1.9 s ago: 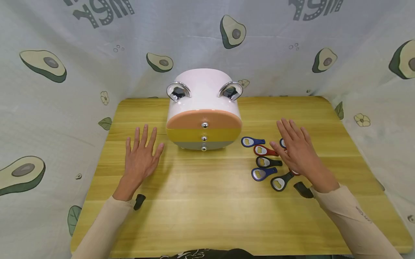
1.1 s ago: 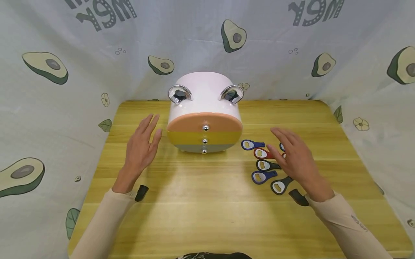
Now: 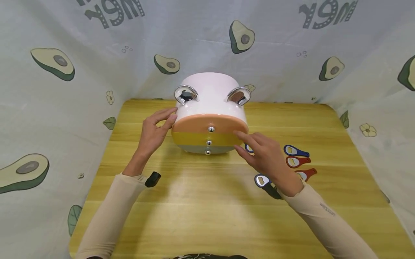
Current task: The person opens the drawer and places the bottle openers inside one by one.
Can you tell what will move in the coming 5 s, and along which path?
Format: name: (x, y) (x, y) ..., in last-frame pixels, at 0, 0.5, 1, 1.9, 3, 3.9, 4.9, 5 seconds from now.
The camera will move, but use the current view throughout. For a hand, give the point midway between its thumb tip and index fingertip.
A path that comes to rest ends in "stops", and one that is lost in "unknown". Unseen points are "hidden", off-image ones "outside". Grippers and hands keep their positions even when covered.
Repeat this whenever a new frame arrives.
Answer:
orange drawer: (210, 124) (210, 124) (210, 124) (210, 126) (211, 134) (210, 141) stops
right hand: (243, 142) (224, 137) (218, 135) (217, 135) (217, 147) (217, 163) (222, 171) (227, 174)

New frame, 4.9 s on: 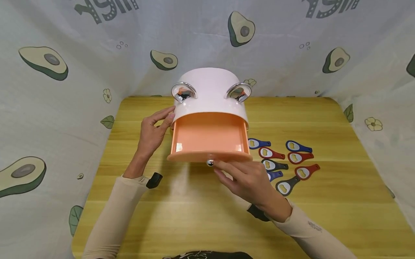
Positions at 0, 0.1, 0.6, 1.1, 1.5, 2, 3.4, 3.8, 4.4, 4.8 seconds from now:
black bottle opener: (287, 186) (287, 186) (287, 186) (287, 186) (289, 184) (288, 183) (284, 187) (286, 187) (285, 186) (287, 175)
right hand: (222, 172) (227, 175) (264, 176) (288, 177) (296, 185) (296, 186) (292, 194) (294, 193) (292, 192) (294, 182)

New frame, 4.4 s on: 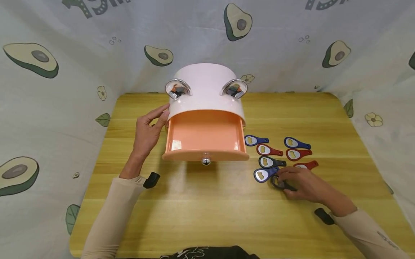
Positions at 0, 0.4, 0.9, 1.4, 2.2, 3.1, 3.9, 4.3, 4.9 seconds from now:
black bottle opener: (282, 184) (284, 174) (281, 148) (253, 126) (197, 131) (192, 134) stops
right hand: (290, 190) (292, 179) (290, 154) (262, 134) (204, 139) (219, 127) (267, 128) (272, 142) (274, 170)

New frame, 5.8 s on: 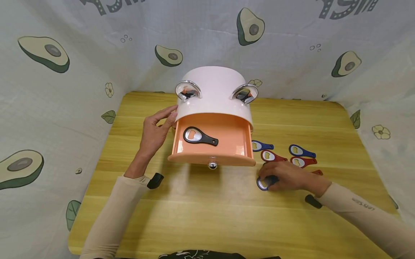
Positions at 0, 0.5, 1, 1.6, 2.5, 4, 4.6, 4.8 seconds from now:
blue bottle opener: (267, 182) (268, 180) (273, 167) (276, 144) (232, 135) (228, 134) stops
right hand: (272, 187) (273, 185) (277, 169) (278, 149) (234, 140) (235, 166) (221, 177) (222, 173)

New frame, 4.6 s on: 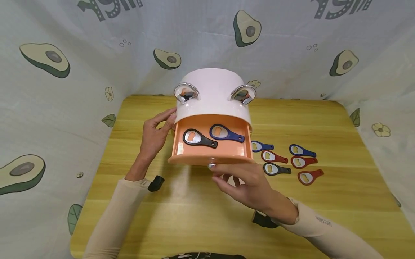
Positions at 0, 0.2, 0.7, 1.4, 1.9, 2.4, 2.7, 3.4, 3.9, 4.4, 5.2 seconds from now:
orange drawer: (212, 143) (212, 143) (213, 142) (213, 136) (213, 127) stops
yellow drawer: hidden hidden hidden hidden (209, 141) (209, 141) (209, 141) (211, 140) (212, 144) (213, 148) (213, 157)
right hand: (220, 177) (220, 173) (221, 171) (221, 153) (221, 138) (222, 133) (224, 142) (217, 147) (219, 151) (219, 159) (218, 179)

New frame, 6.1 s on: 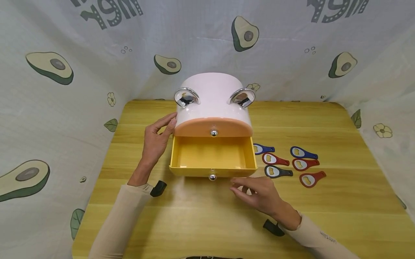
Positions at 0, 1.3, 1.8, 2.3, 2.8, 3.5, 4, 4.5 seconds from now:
dark green bottle opener: (278, 172) (277, 172) (278, 175) (276, 171) (273, 158) (244, 150) (232, 152) (232, 155)
right hand: (239, 190) (281, 176) (281, 180) (281, 175) (276, 162) (246, 153) (234, 157) (234, 161)

